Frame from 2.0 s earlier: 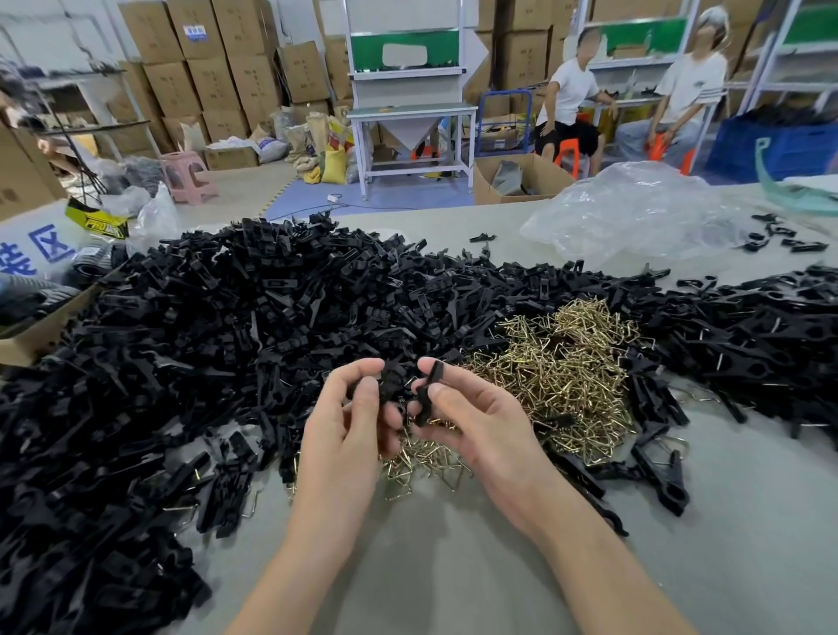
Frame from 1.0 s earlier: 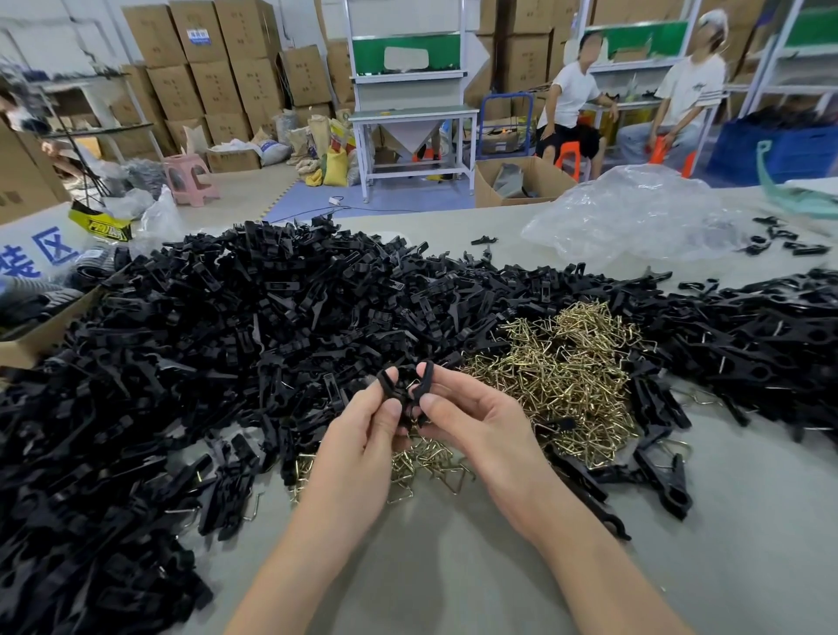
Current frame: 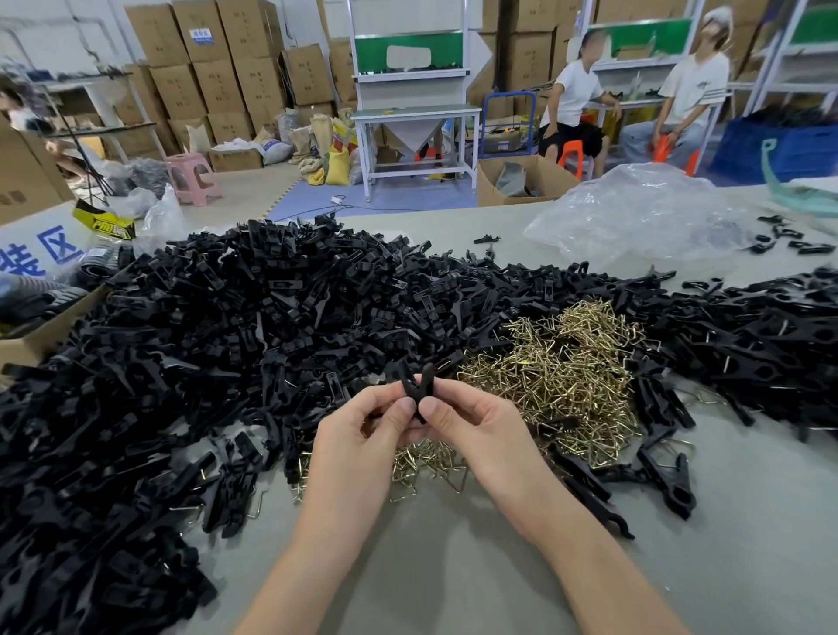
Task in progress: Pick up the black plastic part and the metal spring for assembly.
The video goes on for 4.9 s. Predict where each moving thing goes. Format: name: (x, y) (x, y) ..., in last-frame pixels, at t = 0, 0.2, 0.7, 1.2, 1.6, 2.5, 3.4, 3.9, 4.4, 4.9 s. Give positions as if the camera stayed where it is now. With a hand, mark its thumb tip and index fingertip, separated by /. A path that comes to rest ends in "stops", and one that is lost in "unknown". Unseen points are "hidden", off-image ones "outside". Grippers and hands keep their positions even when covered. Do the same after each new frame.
black plastic clip: (418, 390) (425, 373) (455, 358) (455, 362) (440, 381) (413, 405) (409, 415) (414, 411) (412, 409) (517, 361)
left hand: (405, 404)/(423, 388) (396, 398)/(402, 362) (435, 451)/(420, 441) (424, 433)/(415, 437) (385, 398)/(404, 391) (391, 394)/(396, 394) (396, 407)/(428, 401) (401, 405)/(425, 410) (405, 410)/(426, 413) (379, 390)/(412, 402)
right hand: (421, 402)/(408, 379) (435, 390)/(421, 370) (455, 381)/(455, 352) (452, 383)/(454, 350) (436, 402)/(434, 358) (427, 417)/(407, 383) (421, 435)/(416, 407) (422, 423)/(422, 385) (424, 422)/(421, 378) (509, 370)/(527, 322)

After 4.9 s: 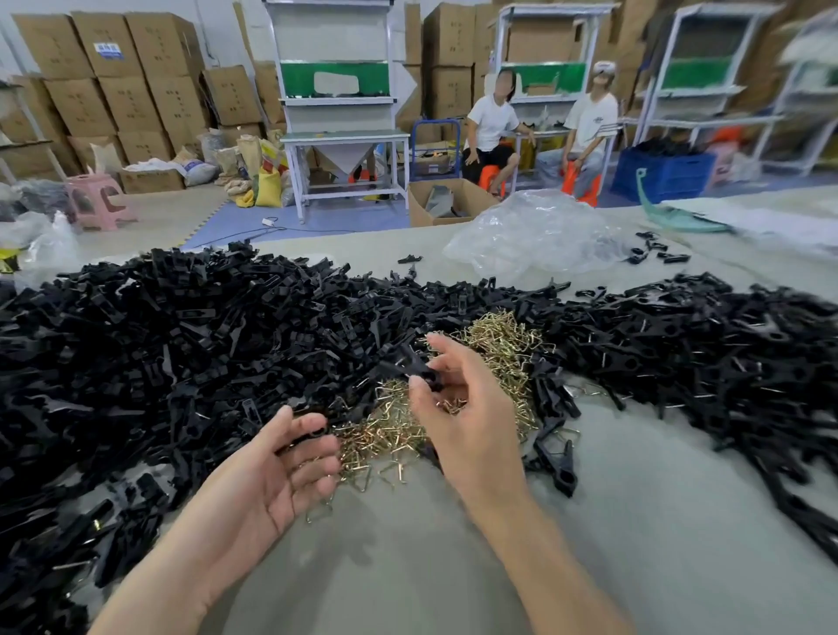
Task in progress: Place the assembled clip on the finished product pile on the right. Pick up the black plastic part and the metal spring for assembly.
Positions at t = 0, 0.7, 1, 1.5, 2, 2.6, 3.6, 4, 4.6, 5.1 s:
black plastic clip: hidden hidden hidden hidden hidden hidden hidden (301, 388) (318, 398) (322, 394)
left hand: (290, 410)/(327, 419) (300, 411)/(331, 422) (266, 404)/(290, 408) (294, 450)/(260, 424) (257, 417)/(224, 375) (252, 403)/(249, 388) (279, 448)/(283, 421) (303, 409)/(319, 389) (291, 405)/(305, 378) (303, 408)/(309, 391)
right hand: (410, 379)/(422, 334) (662, 304)/(701, 284) (424, 358)/(429, 323) (329, 440)/(318, 413) (333, 431)/(324, 405) (321, 445)/(329, 428) (351, 415)/(345, 388) (316, 408)/(309, 378) (336, 392)/(344, 355) (327, 399)/(325, 376)

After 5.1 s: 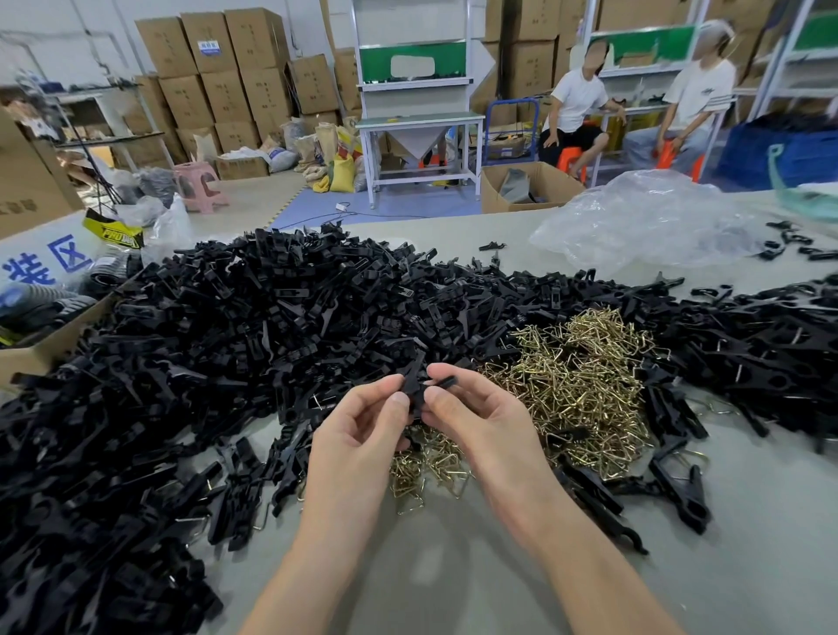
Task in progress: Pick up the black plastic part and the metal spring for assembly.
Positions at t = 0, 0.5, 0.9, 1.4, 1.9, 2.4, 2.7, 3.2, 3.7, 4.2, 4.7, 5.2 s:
black plastic clip: (419, 386) (432, 381) (496, 352) (481, 368) (437, 379) (415, 412) (411, 414) (407, 416) (420, 427) (411, 440) (416, 441) (444, 421)
brass wire spring: hidden hidden hidden hidden (406, 413) (388, 397) (393, 403) (391, 405) hidden hidden hidden hidden
left hand: (399, 398)/(406, 382) (425, 411)/(432, 382) (463, 465)/(454, 428) (433, 431)/(441, 435) (401, 413)/(420, 387) (373, 395)/(385, 386) (383, 398)/(389, 400) (381, 401)/(388, 402) (406, 398)/(438, 430) (410, 400)/(445, 409) (418, 400)/(451, 404) (418, 393)/(468, 411)
right hand: (424, 392)/(422, 367) (437, 387)/(425, 367) (476, 366)/(467, 354) (463, 378)/(463, 360) (425, 408)/(412, 382) (415, 429)/(419, 410) (407, 433)/(418, 410) (400, 435)/(411, 411) (404, 438)/(408, 414) (379, 449)/(372, 431) (384, 454)/(372, 440) (446, 430)/(429, 398)

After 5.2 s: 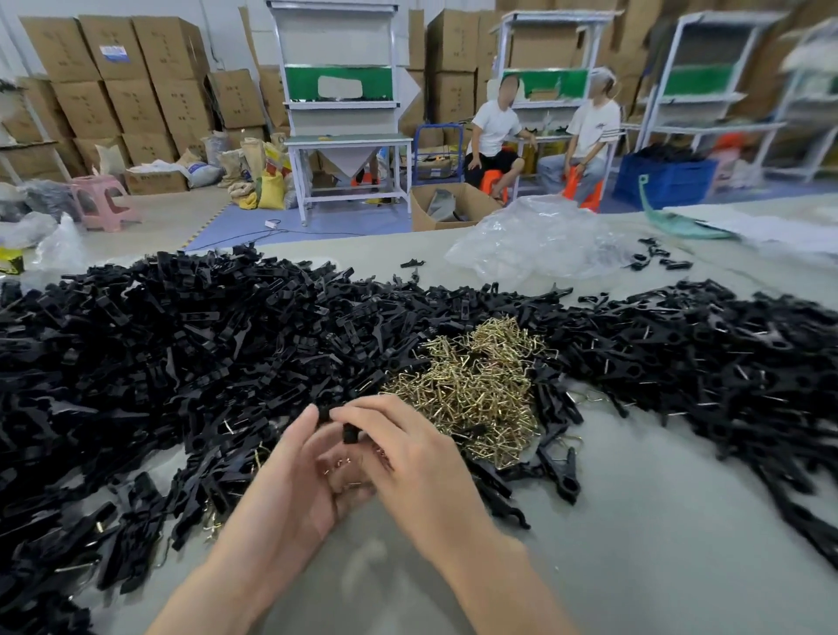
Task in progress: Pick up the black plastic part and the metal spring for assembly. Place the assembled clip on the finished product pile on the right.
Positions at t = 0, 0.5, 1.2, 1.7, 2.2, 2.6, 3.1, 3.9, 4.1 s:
black plastic clip: hidden hidden hidden (349, 418) (310, 407) (322, 406) (342, 410) (342, 412) (338, 418)
left hand: (323, 405)/(374, 419) (333, 420)/(374, 425) (268, 454)/(245, 435) (244, 433)/(262, 415) (275, 411)/(280, 395) (272, 408)/(284, 392) (297, 419)/(290, 383) (308, 420)/(307, 378) (303, 414)/(285, 374)
right hand: (350, 438)/(334, 409) (659, 253)/(756, 269) (335, 438)/(333, 402) (354, 415)/(352, 395) (311, 421)/(321, 378) (336, 417)/(327, 399) (363, 419)/(364, 412) (347, 426)/(339, 377) (344, 428)/(337, 379)

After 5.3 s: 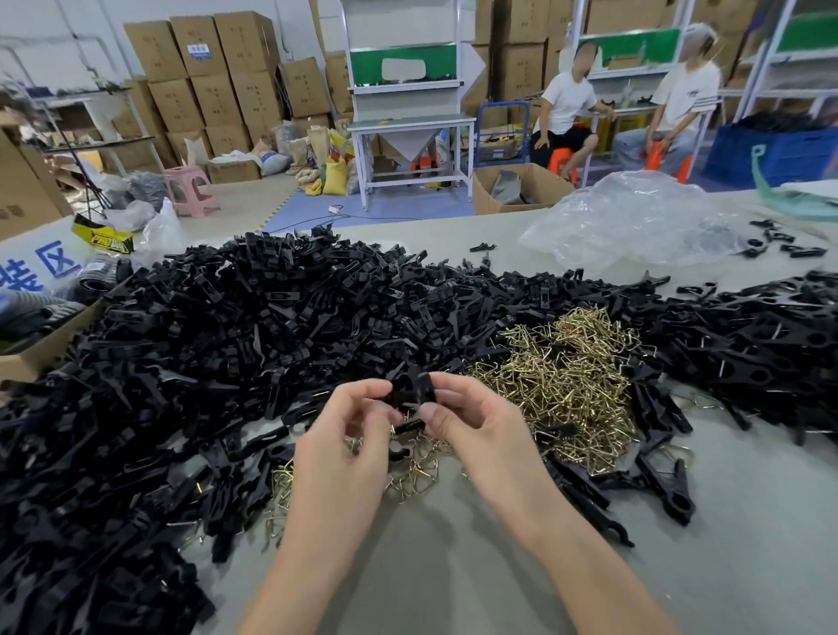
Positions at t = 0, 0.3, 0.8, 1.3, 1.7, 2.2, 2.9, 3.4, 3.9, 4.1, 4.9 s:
black plastic clip: (416, 390) (467, 369) (457, 369) (421, 395) (406, 409) (404, 411) (408, 438) (407, 446) (406, 445) (392, 443) hidden
left hand: (382, 402)/(397, 392) (441, 478)/(429, 463) (437, 465)/(427, 462) (369, 401)/(381, 385) (373, 398)/(380, 401) (386, 403)/(385, 403) (379, 387)/(449, 413) (404, 397)/(446, 408) (404, 399)/(440, 403) (392, 394)/(439, 407) (381, 412)/(403, 414)
right hand: (421, 410)/(420, 379) (461, 382)/(470, 352) (455, 386)/(459, 356) (426, 415)/(424, 368) (408, 428)/(399, 384) (405, 431)/(399, 389) (371, 438)/(369, 423) (373, 451)/(374, 443) (376, 450)/(374, 438) (380, 443)/(374, 429) (683, 352)/(715, 299)

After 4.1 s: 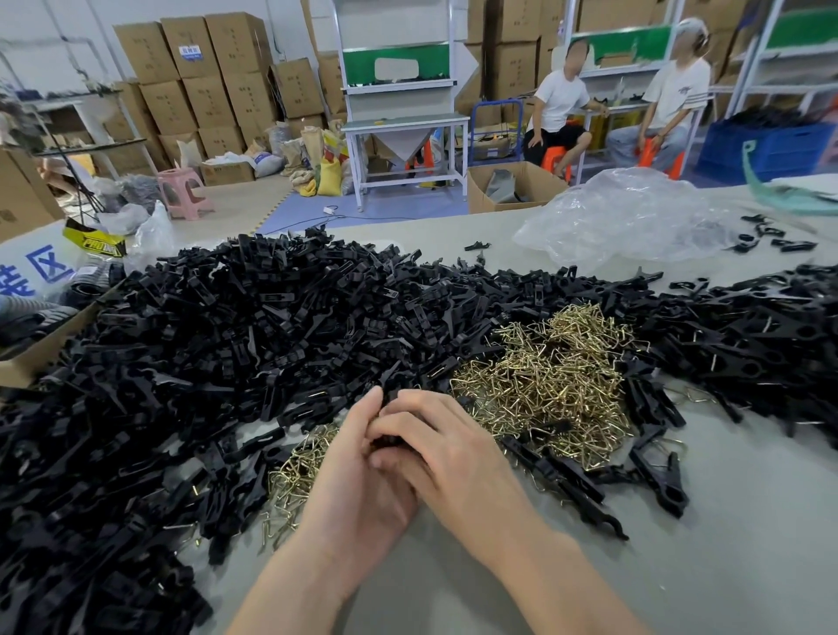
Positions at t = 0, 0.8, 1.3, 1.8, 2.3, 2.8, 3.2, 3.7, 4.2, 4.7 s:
black plastic clip half: hidden hidden hidden (402, 388) (415, 398) (425, 397) (422, 399) (438, 390) (438, 384) (420, 395)
left hand: (387, 393)/(434, 406) (377, 412)/(398, 413) (323, 432)/(301, 420) (381, 405)/(367, 394) (386, 407)/(384, 393) (337, 412)/(318, 383) (309, 416)/(308, 406) (288, 399)/(300, 379) (400, 405)/(408, 383) (385, 407)/(394, 369)
right hand: (376, 443)/(369, 428) (674, 347)/(705, 294) (406, 424)/(392, 382) (399, 395)/(402, 362) (415, 394)/(414, 370) (435, 390)/(438, 361) (429, 402)/(437, 357) (439, 393)/(452, 350) (437, 390)/(443, 343) (420, 397)/(420, 358)

